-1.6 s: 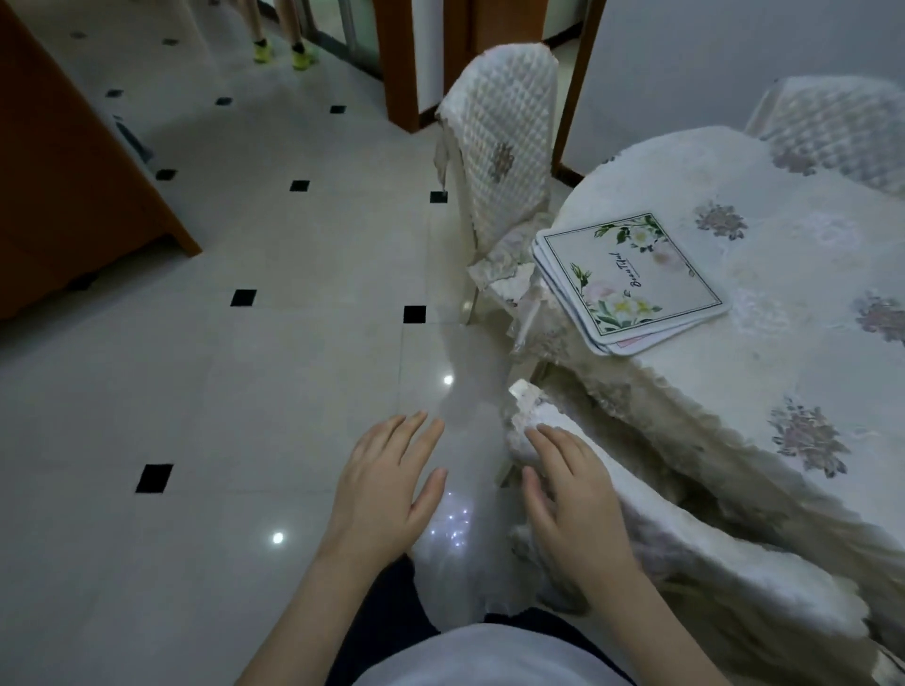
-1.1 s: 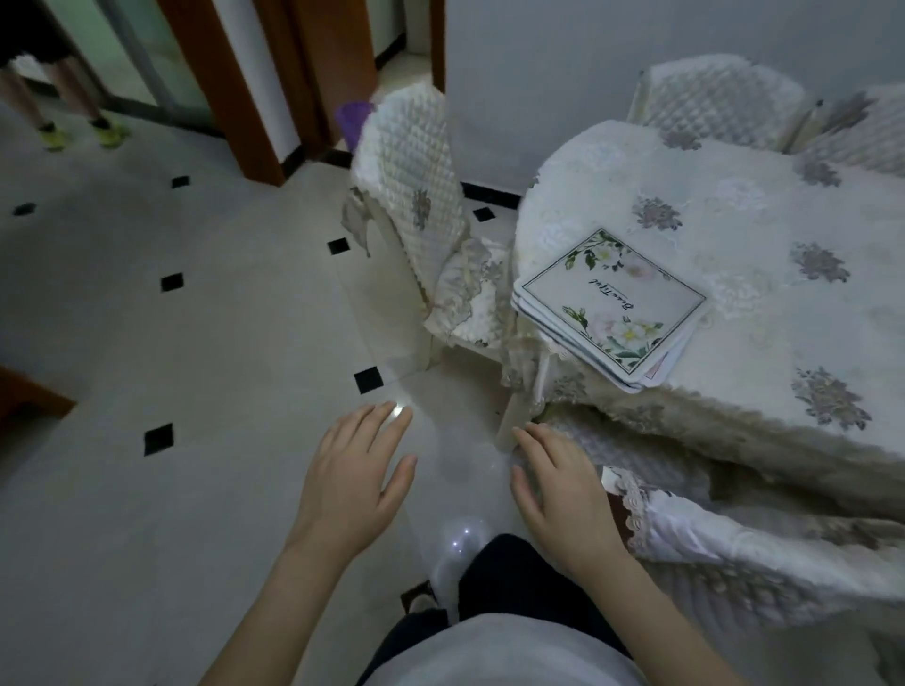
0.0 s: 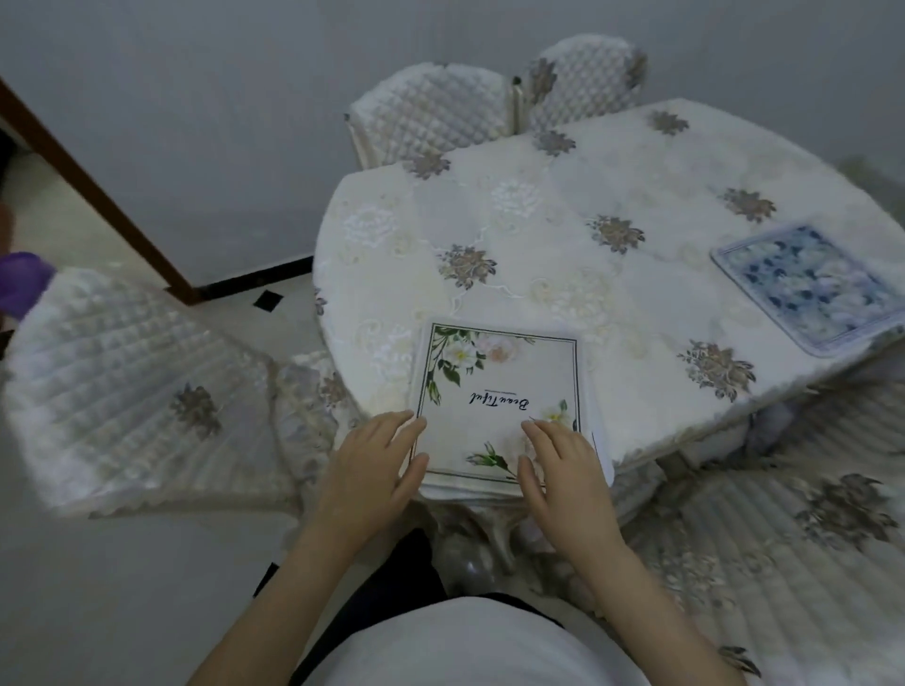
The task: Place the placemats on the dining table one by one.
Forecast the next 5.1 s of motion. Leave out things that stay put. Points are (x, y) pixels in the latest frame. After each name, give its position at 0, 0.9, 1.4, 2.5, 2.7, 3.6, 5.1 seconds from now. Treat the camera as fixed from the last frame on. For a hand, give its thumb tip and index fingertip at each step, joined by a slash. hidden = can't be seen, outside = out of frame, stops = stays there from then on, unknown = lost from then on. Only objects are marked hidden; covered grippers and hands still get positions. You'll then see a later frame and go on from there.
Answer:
white floral placemat with 'Beautiful' lettering: (499, 400) (498, 403) (500, 400) (335, 388) (214, 425) outside outside
left hand: (425, 452)/(423, 425) (423, 398)/(425, 366) (437, 415)/(440, 387) (249, 447)/(224, 405) (108, 511)/(65, 471) outside outside
right hand: (524, 457)/(524, 430) (560, 416)/(565, 397) (555, 421)/(557, 394) (423, 379)/(403, 331) (319, 398)/(288, 349) outside outside/(11, 161)

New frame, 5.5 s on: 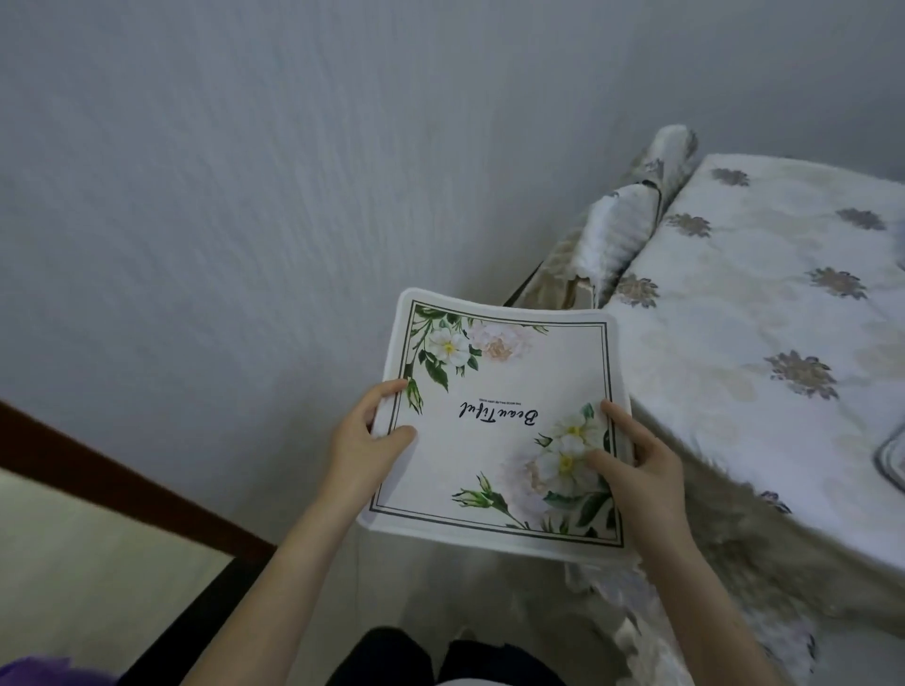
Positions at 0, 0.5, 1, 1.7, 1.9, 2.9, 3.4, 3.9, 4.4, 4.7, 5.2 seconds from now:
white floral placemat with 'Beautiful' lettering: (499, 416) (537, 321) (617, 301) (699, 296) (691, 302) (688, 311) stops
left hand: (411, 430)/(410, 382) (468, 298)/(478, 267) (559, 258)/(577, 237) (647, 270)/(652, 249) (645, 277)/(643, 255) (677, 271)/(675, 257) (675, 289)/(672, 276) (656, 299)/(654, 283) (681, 262)/(684, 263) (685, 253)/(700, 246) (597, 295)/(625, 300)
right hand: (586, 449)/(602, 399) (593, 347)/(616, 313) (656, 326)/(690, 307) (756, 302)/(771, 285) (746, 309)/(758, 295) (695, 273)/(707, 264) (697, 276)/(709, 267) (717, 316)/(734, 305) (748, 282)/(753, 278) (731, 276)/(746, 278) (615, 349)/(644, 355)

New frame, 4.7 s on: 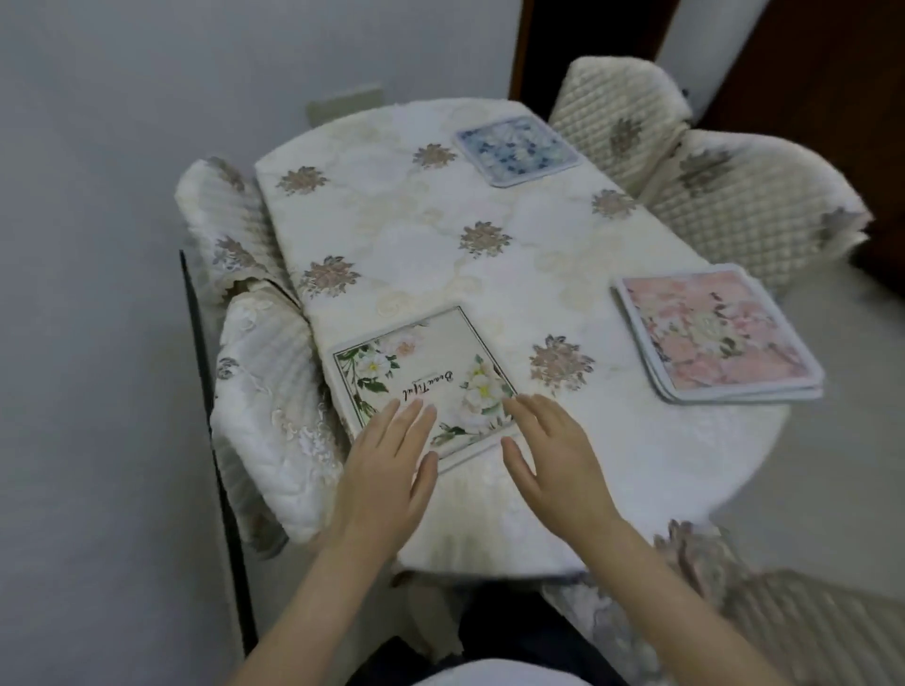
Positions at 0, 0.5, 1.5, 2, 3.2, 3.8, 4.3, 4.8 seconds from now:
left hand: (432, 449)/(429, 408) outside/(450, 621) outside outside outside outside outside/(888, 345) (799, 340)/(769, 338)
right hand: (507, 436)/(507, 404) outside unknown

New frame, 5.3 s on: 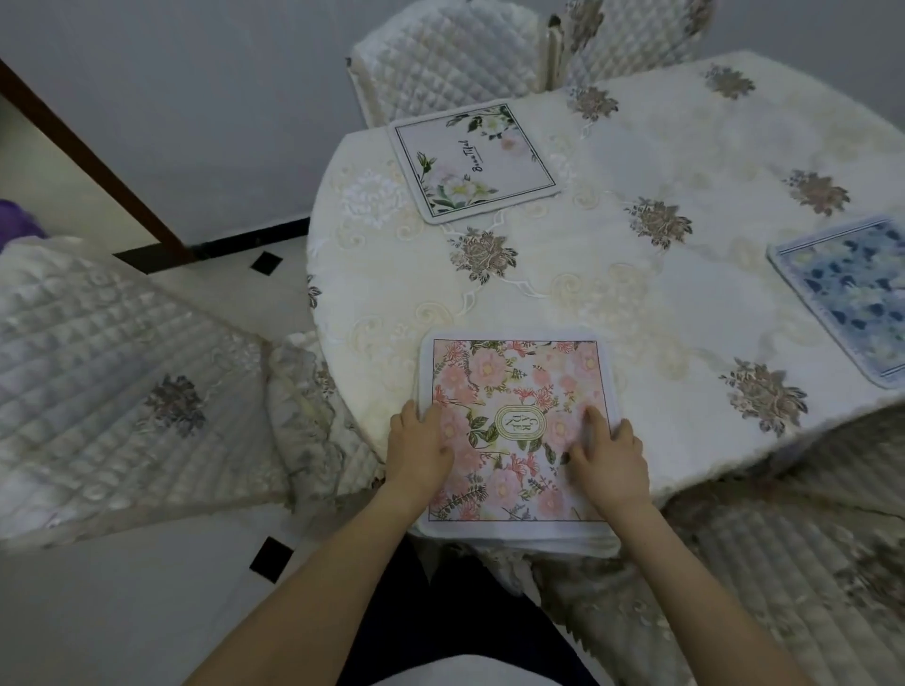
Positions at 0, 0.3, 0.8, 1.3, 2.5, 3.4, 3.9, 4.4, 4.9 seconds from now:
pink floral placemat: (519, 424) (521, 427) (526, 426) (540, 439) outside outside outside outside outside
left hand: (442, 443)/(435, 403) (440, 443)/(439, 398) (456, 441)/(440, 399) (457, 435)/(446, 386) outside outside outside outside outside
right hand: (576, 442)/(591, 411) (599, 442)/(597, 408) (621, 463)/(601, 408) (628, 512)/(634, 452) outside outside outside outside outside

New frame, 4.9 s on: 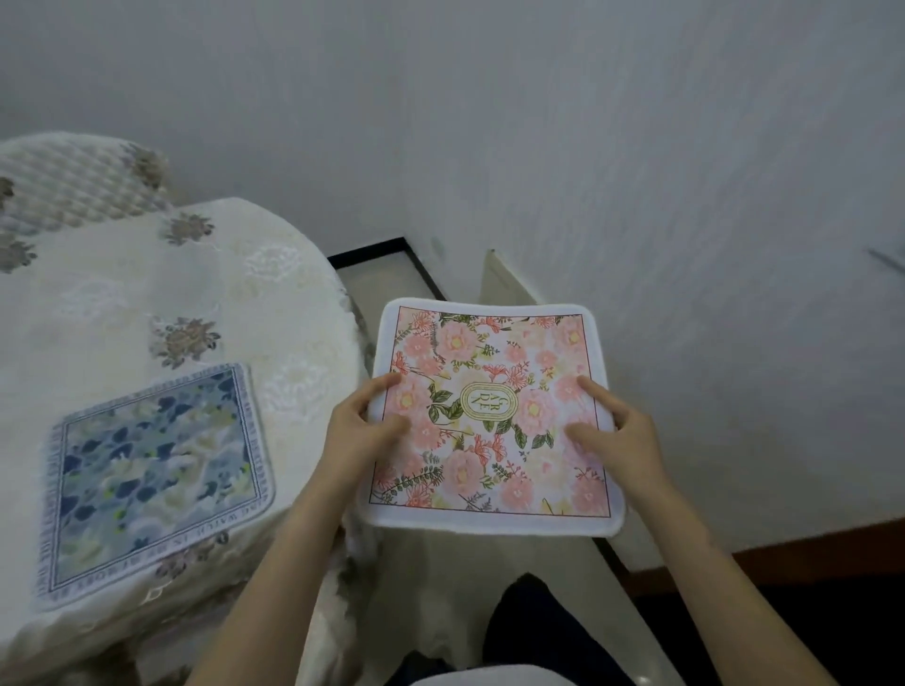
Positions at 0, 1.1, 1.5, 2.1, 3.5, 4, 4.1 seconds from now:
pink floral placemat: (488, 403) (337, 185) (268, 154) (201, 146) (121, 251) stops
left hand: (406, 418)/(403, 377) (308, 212)/(282, 191) (251, 179)/(220, 164) (212, 166)/(175, 163) (76, 239)/(49, 253) (68, 282)/(31, 295) (67, 285)/(31, 302)
right hand: (570, 429)/(579, 377) (379, 167)/(363, 149) (303, 134)/(282, 121) (215, 121)/(184, 114) (78, 230)/(46, 231) (68, 235)/(39, 234) (68, 235)/(39, 234)

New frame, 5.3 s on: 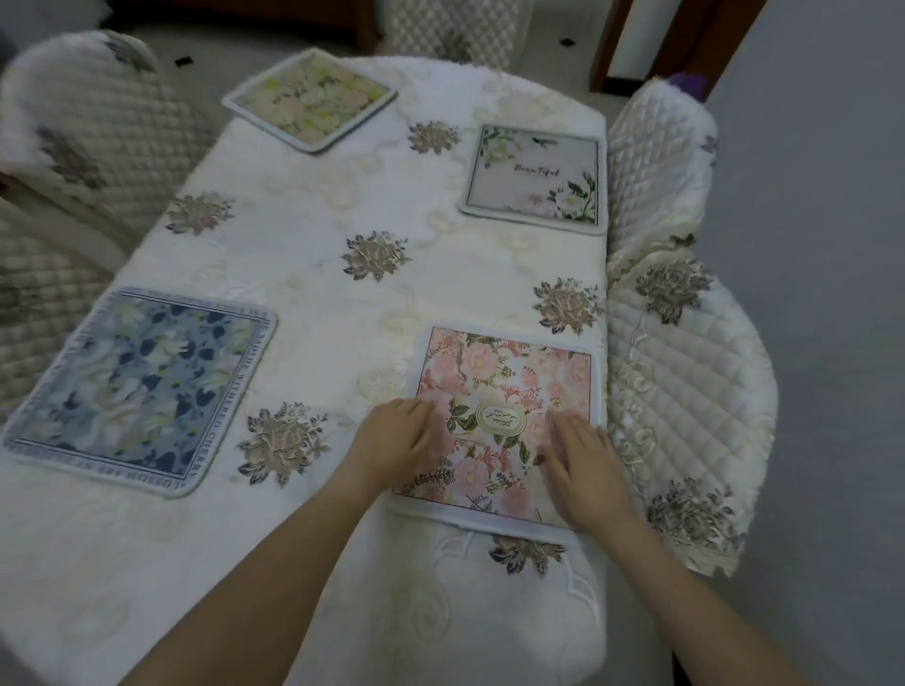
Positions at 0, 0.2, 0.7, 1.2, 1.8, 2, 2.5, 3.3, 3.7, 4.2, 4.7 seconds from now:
left hand: (432, 422)/(429, 404) (426, 430)/(425, 407) outside outside outside outside outside outside outside outside outside
right hand: (546, 441)/(555, 409) (548, 432)/(547, 399) (436, 675)/(406, 582) outside outside outside outside outside outside outside outside

